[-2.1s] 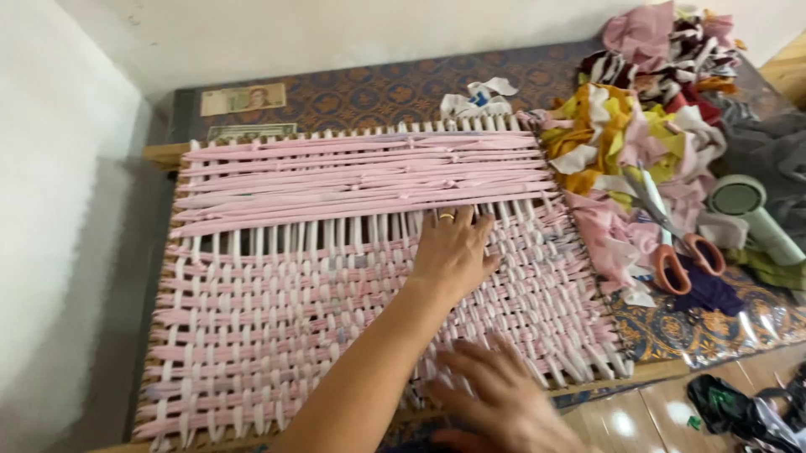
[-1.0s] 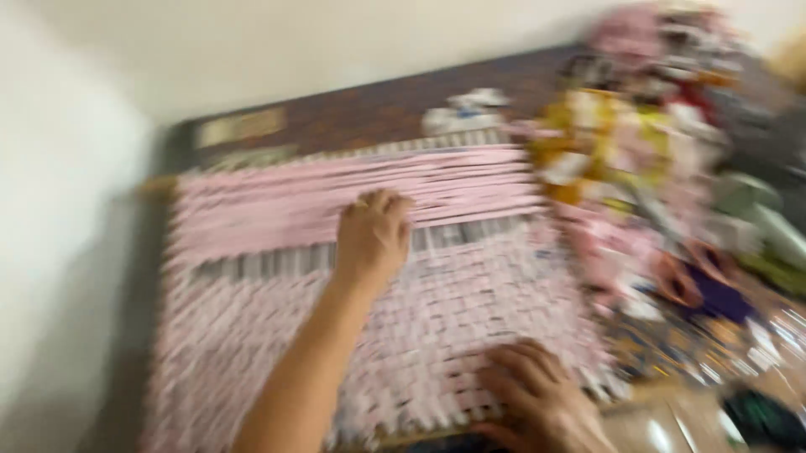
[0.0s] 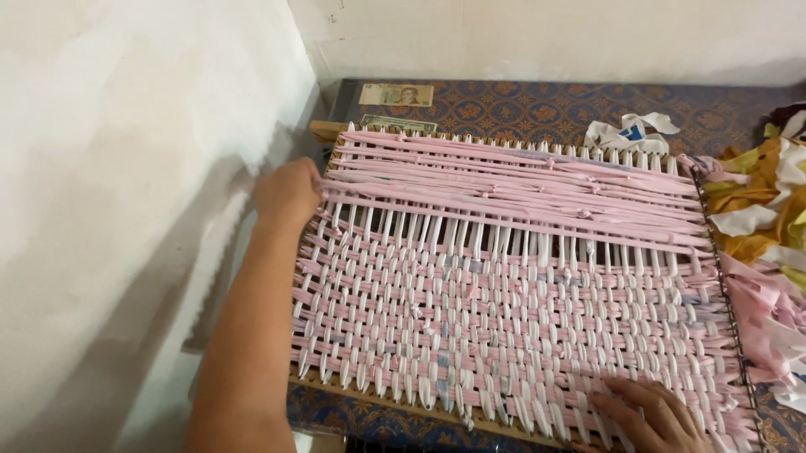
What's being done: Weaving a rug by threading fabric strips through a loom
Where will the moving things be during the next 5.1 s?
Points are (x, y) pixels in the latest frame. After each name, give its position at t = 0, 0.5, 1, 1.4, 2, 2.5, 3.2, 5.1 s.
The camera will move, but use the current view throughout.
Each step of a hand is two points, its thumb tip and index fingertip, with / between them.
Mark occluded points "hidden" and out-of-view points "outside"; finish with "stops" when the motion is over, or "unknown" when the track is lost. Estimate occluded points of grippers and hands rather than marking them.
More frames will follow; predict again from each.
pink fabric strip: (504, 223) hidden outside outside outside outside (783, 252) (456, 241)
left hand: (312, 192)/(315, 190) (613, 173)/(610, 162) (783, 217)/(791, 196) (708, 261)/(704, 257) (699, 264)/(689, 254) (690, 267)/(691, 253) (692, 269)/(687, 251) (307, 146)/(308, 155)
right hand: (585, 441)/(598, 398) outside outside outside (762, 253)/(758, 243) (738, 261)/(736, 259) (729, 264)/(730, 259) (722, 269)/(726, 262)

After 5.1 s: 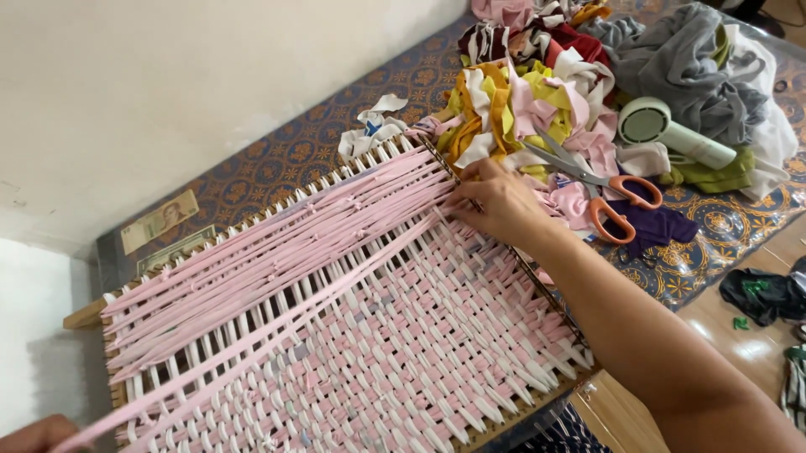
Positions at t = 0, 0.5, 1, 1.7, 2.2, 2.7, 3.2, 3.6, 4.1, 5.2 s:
pink fabric strip: (271, 333) (268, 341) (264, 354) (493, 249) (441, 218) (421, 210) (432, 208) (421, 218) (246, 295) (288, 334)
right hand: (454, 211)/(454, 203) (462, 205)/(457, 191) (421, 212)/(406, 176) (497, 106)/(484, 126) (432, 210)/(441, 208) (433, 213)/(435, 215) (435, 217)/(431, 210) (437, 223)/(437, 197) (467, 177)/(463, 166) (455, 203)/(454, 195)

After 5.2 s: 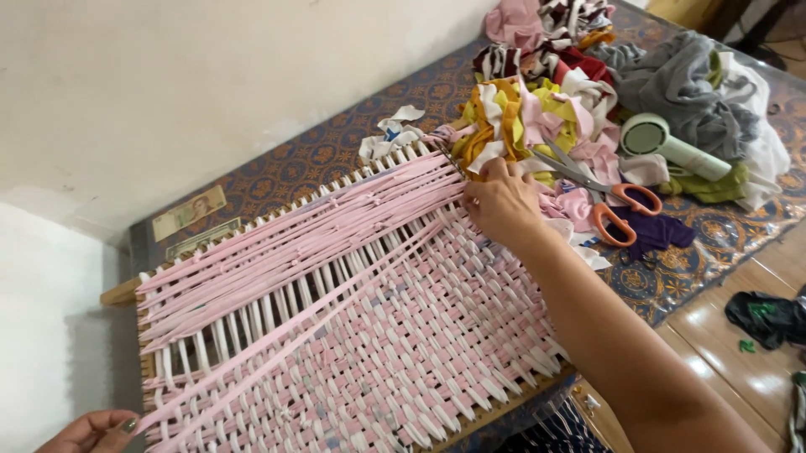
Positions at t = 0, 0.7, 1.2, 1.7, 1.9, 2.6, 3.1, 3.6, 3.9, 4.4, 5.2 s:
pink fabric strip: (296, 330) (435, 263) (491, 260) (469, 258) (470, 260) (366, 243) (299, 314) (279, 324) (326, 235) (543, 210) (445, 249)
left hand: (125, 436)/(132, 420) (354, 146)/(354, 125) (428, 228)/(421, 226) (422, 232)/(420, 224) (426, 227)/(416, 213) (302, 269)/(298, 259) (144, 402)/(155, 382) (115, 427)/(118, 400) (281, 216)/(267, 194) (415, 234)/(417, 229) (417, 238)/(414, 233)
right hand: (465, 202)/(464, 195) (409, 170)/(387, 172) (470, 157)/(463, 151) (433, 223)/(431, 217) (435, 225)/(429, 203) (468, 176)/(469, 162) (446, 215)/(442, 209) (424, 218)/(412, 191) (364, 271)/(322, 267) (598, 55)/(582, 105) (430, 231)/(420, 232)

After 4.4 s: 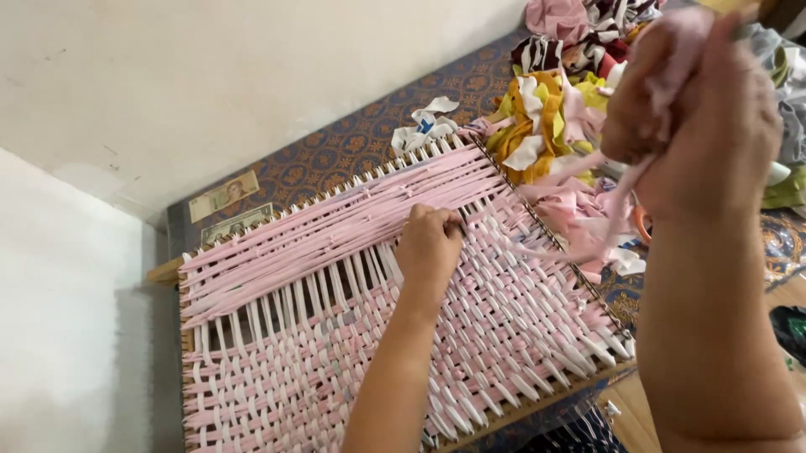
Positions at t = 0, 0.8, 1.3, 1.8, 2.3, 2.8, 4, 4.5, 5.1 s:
pink fabric strip: (611, 208) (484, 244) (498, 252) (395, 238) (340, 299) (317, 259) (320, 324) (407, 225) (510, 273)
left hand: (455, 227)/(457, 222) (457, 231)/(454, 226) (447, 228)/(442, 229) (294, 271)/(287, 260) (217, 361)/(237, 347) (158, 307)/(162, 301) (177, 401)/(183, 398) (364, 187)/(369, 182) (444, 233)/(443, 235)
right hand: (692, 42)/(667, 97) (470, 225)/(459, 226) (474, 220)/(462, 213) (487, 195)/(484, 186) (464, 228)/(463, 219) (460, 221)/(453, 210) (474, 218)/(467, 206) (449, 189)/(425, 198) (493, 173)/(475, 156)

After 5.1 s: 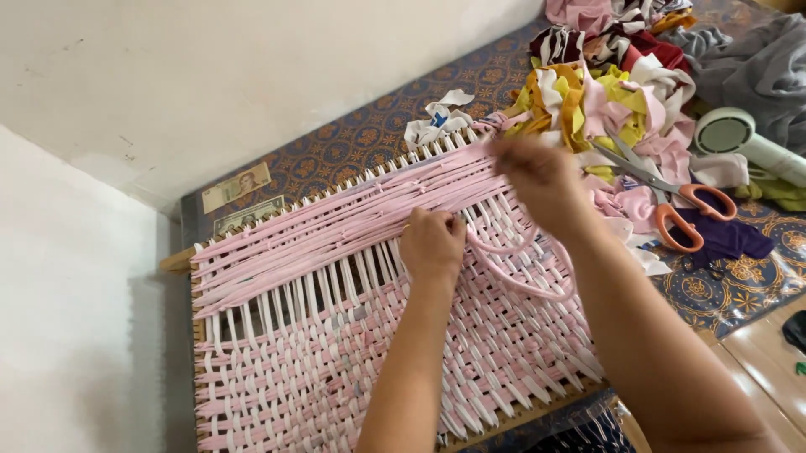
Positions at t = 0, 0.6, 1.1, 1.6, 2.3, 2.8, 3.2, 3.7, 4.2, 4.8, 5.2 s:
pink fabric strip: (523, 271) (499, 266) (435, 233) (339, 297) (330, 315) (401, 270) (510, 243) (444, 226) (441, 220) (329, 263) (340, 271)
left hand: (455, 228)/(453, 230) (450, 228)/(453, 215) (343, 232)/(352, 236) (195, 375)/(196, 392) (189, 368)/(211, 364) (364, 267)/(355, 240) (430, 236)/(434, 232) (443, 242)/(434, 238) (439, 243)/(435, 227) (194, 312)/(193, 300) (212, 323)/(220, 303)
right hand: (508, 168)/(489, 151) (471, 228)/(462, 229) (496, 180)/(495, 166) (493, 198)/(489, 191) (474, 227)/(470, 227) (402, 246)/(364, 210) (510, 136)/(491, 137) (446, 229)/(448, 222) (444, 234)/(447, 206) (476, 196)/(474, 188) (455, 226)/(456, 221)

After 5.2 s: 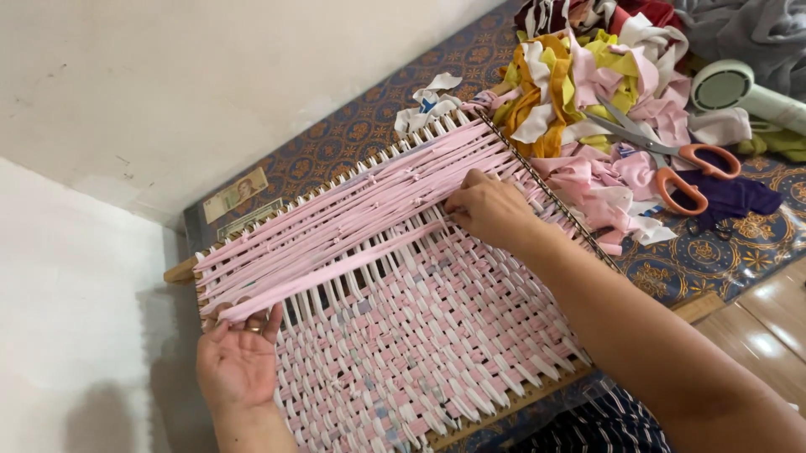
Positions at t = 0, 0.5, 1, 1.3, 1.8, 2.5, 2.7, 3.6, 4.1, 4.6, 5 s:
pink fabric strip: (340, 267) (338, 277) (474, 245) (451, 233) (452, 251) (378, 221) (304, 273) (330, 324) (319, 310) (393, 188) (452, 257)
left hand: (219, 327)/(226, 307) (310, 309)/(294, 282) (427, 233)/(425, 230) (429, 230)/(423, 228) (422, 241)/(424, 226) (326, 245)/(314, 230) (177, 322)/(172, 318) (228, 431)/(239, 414) (207, 410)/(210, 395) (355, 236)/(346, 216) (414, 235)/(407, 233)
right hand: (452, 212)/(453, 207) (392, 240)/(369, 197) (451, 177)/(441, 161) (440, 205)/(437, 196) (442, 223)/(441, 222) (463, 175)/(459, 164) (457, 180)/(454, 173) (436, 218)/(430, 209) (438, 234)/(436, 229) (402, 174)/(384, 176) (429, 205)/(424, 202)

